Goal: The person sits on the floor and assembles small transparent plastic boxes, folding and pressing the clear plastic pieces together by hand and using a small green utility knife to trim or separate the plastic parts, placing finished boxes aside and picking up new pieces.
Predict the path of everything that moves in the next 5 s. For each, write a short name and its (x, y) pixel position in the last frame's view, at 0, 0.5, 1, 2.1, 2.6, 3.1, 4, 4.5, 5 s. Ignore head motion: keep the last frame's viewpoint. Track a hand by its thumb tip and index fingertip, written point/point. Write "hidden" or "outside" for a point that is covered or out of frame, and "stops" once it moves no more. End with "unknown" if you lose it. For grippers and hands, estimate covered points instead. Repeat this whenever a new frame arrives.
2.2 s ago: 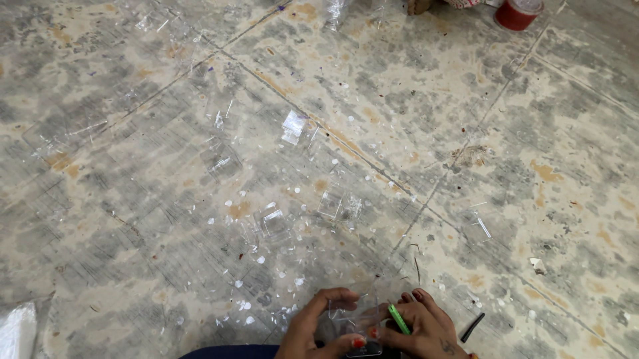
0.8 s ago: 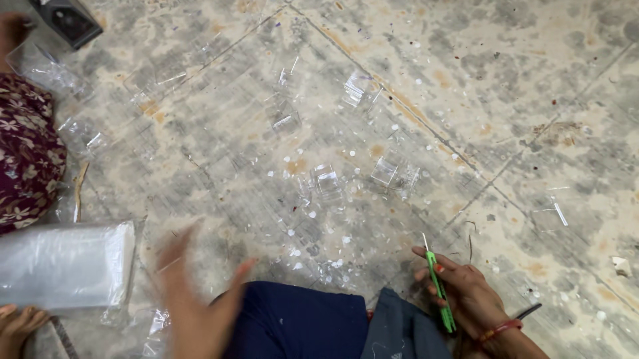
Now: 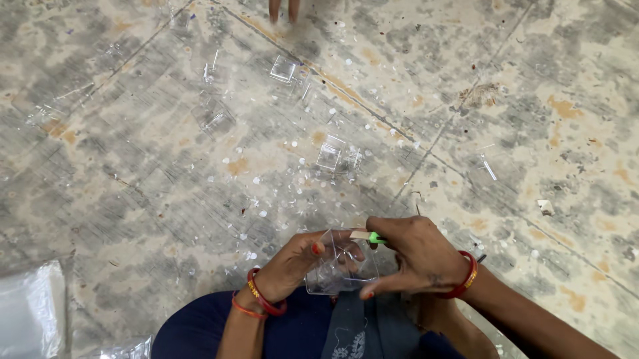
small green utility knife: (375, 237) (384, 250) (394, 200) (388, 238) (354, 243) (355, 258) (411, 272) (397, 274) (383, 276)
small clear plastic box: (339, 261) (335, 253) (181, 269) (89, 319) stops
small clear plastic box: (332, 155) (332, 155) (332, 155) (341, 240) (297, 268) (308, 271) hidden hidden hidden
small clear plastic box: (210, 68) (210, 68) (210, 68) (210, 68) (210, 68) (210, 68) (210, 68) (210, 68) (222, 66)
left hand: (316, 241)/(359, 236) (336, 256)/(350, 214) (206, 274)/(171, 239) (365, 264)/(328, 213) (316, 298)/(282, 228) (335, 289)/(295, 230) (118, 356)/outside (218, 164)/(145, 122) (245, 78)/(226, 41)
right hand: (363, 297)/(380, 241) (372, 263)/(375, 244) (368, 210)/(375, 204) (360, 252)/(357, 219) (338, 293)/(345, 247) (342, 282)/(350, 262) (422, 216)/(393, 224) (375, 258)/(369, 256) (376, 274)/(369, 289)

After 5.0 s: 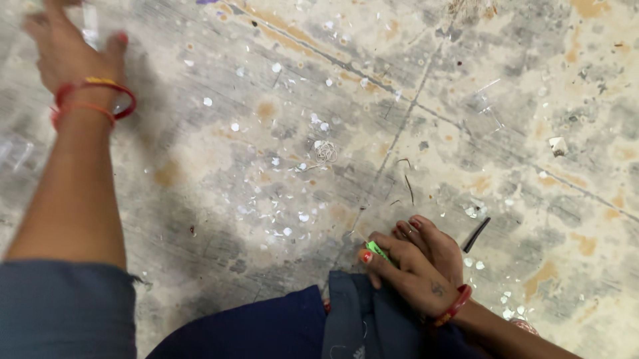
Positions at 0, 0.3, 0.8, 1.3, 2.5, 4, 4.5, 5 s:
small green utility knife: (376, 249) (362, 242) (357, 232) (364, 250) (383, 223) (374, 220) (361, 220) (360, 222)
small clear plastic box: (90, 28) (206, 174) (317, 291) (300, 289) outside hidden hidden hidden
small clear plastic box: (97, 146) (97, 146) (97, 146) (97, 146) (97, 146) (97, 146) (160, 152) (318, 261)
left hand: (143, 33)/outside (247, 178)/(213, 108) (319, 312)/(296, 225) (324, 286)/(284, 230) outside/(219, 310) (164, 273)/(64, 293) (213, 159)/(164, 134) (340, 264)/(297, 197)
right hand: (369, 251)/(364, 263) (380, 224)/(361, 246) (351, 304)/(361, 234) (355, 272)/(367, 251) (391, 200)/(379, 214) (366, 199)/(347, 199) (352, 215)/(340, 208) (332, 251)/(323, 202)

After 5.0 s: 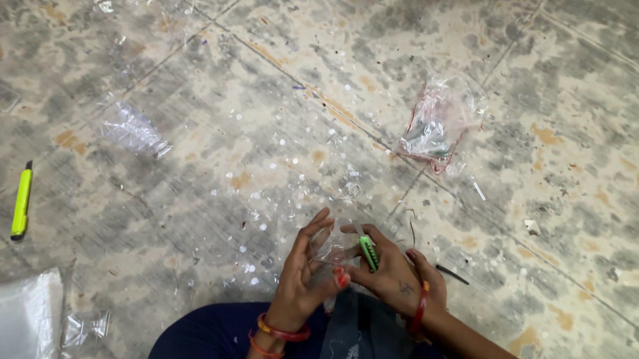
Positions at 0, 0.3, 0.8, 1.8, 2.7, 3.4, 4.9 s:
small green utility knife: (368, 252) (376, 248) (372, 258) (378, 257) (378, 264) (374, 274) (366, 277)
small clear plastic box: (337, 249) (327, 259) (334, 276) (331, 282) (324, 286) (331, 283) (328, 264)
left hand: (348, 277)/(325, 217) (340, 283)/(320, 225) (330, 297)/(331, 230) (306, 258)/(342, 242) (296, 277)/(336, 258) (309, 263)/(340, 234) (350, 264)/(320, 271)
right hand: (342, 271)/(342, 232) (372, 260)/(356, 230) (357, 303)/(371, 262) (364, 304)/(376, 263) (361, 305)/(364, 265) (355, 302)/(371, 283) (357, 286)/(369, 283)

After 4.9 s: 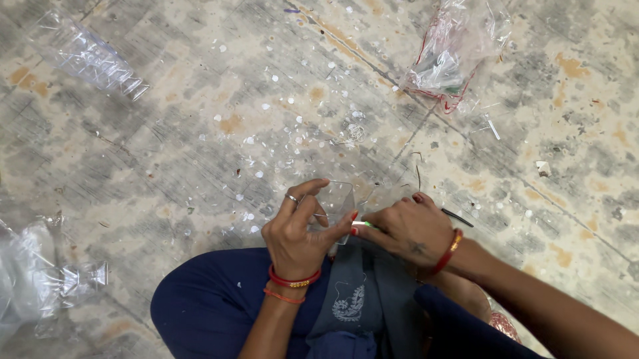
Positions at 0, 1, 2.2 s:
small clear plastic box: (332, 211) (317, 201) (328, 196)
left hand: (353, 212)/(322, 219) (345, 206)/(309, 212) (344, 217)/(316, 169)
right hand: (359, 233)/(371, 230) (342, 230)/(371, 231) (350, 229)/(353, 200)

